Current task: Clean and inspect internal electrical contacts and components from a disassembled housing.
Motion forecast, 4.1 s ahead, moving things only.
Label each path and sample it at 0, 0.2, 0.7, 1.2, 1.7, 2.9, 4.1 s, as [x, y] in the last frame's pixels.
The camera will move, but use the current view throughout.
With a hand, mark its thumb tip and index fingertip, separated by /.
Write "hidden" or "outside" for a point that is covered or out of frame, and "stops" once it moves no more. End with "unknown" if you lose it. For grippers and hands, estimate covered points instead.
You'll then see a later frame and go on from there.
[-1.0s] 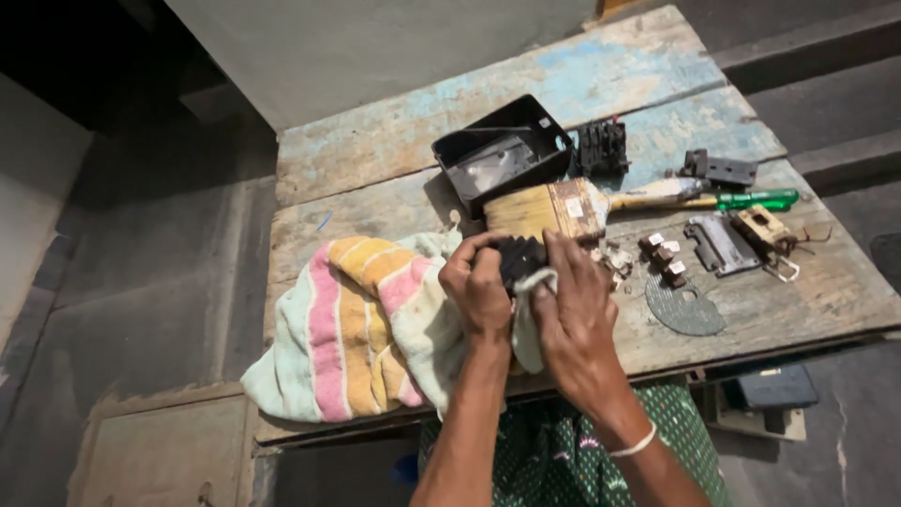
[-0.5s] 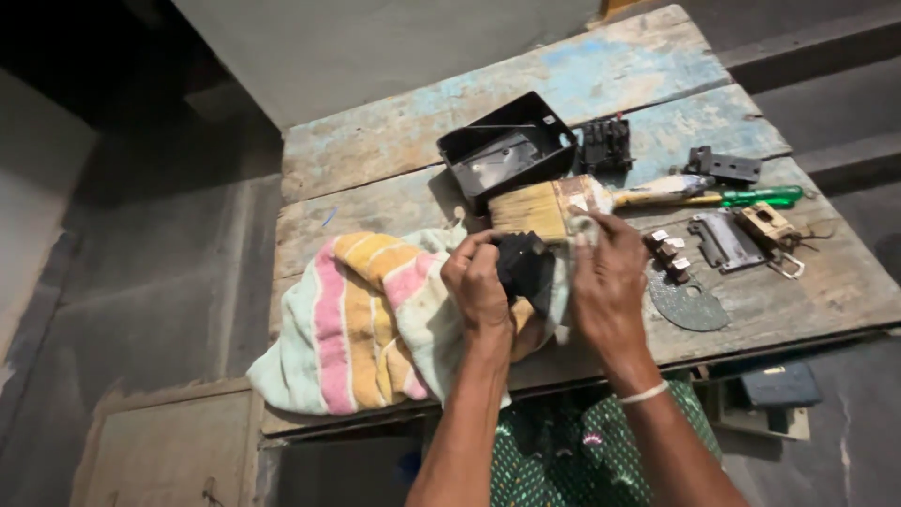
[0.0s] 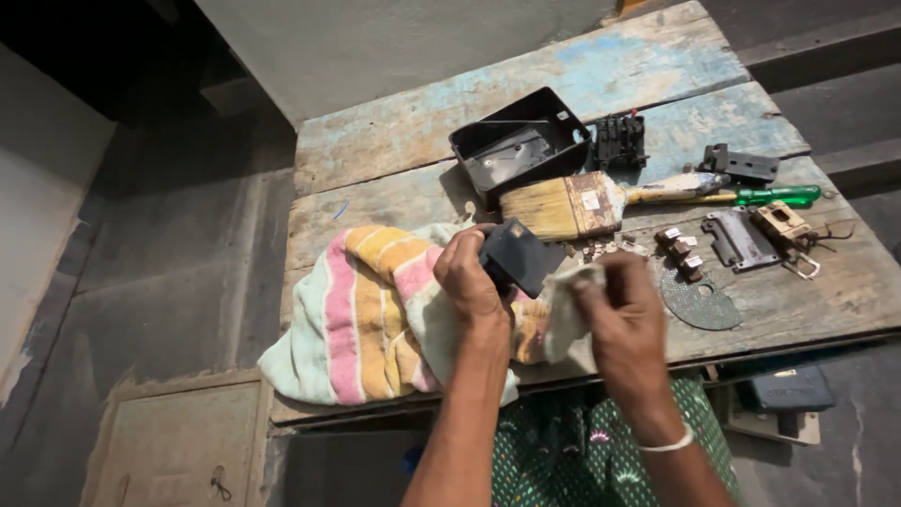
left hand: [474, 235]/[491, 227] [479, 235]/[495, 225] [476, 242]/[492, 225] [461, 243]/[474, 231] [460, 247]/[473, 231] [477, 242]/[489, 218] [486, 236]/[506, 228]
right hand: [582, 278]/[583, 278] [553, 249]/[571, 264] [537, 269]/[565, 287] [586, 277]/[587, 280] [534, 278]/[542, 287] [559, 247]/[555, 244] [557, 275]/[555, 246]

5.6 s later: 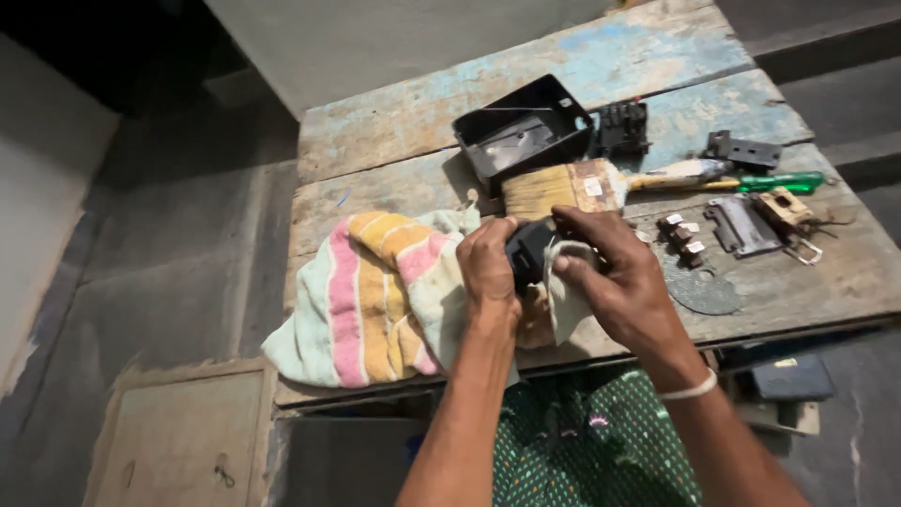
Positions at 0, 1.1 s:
right hand: [558, 260]/[557, 209] [537, 233]/[571, 162]

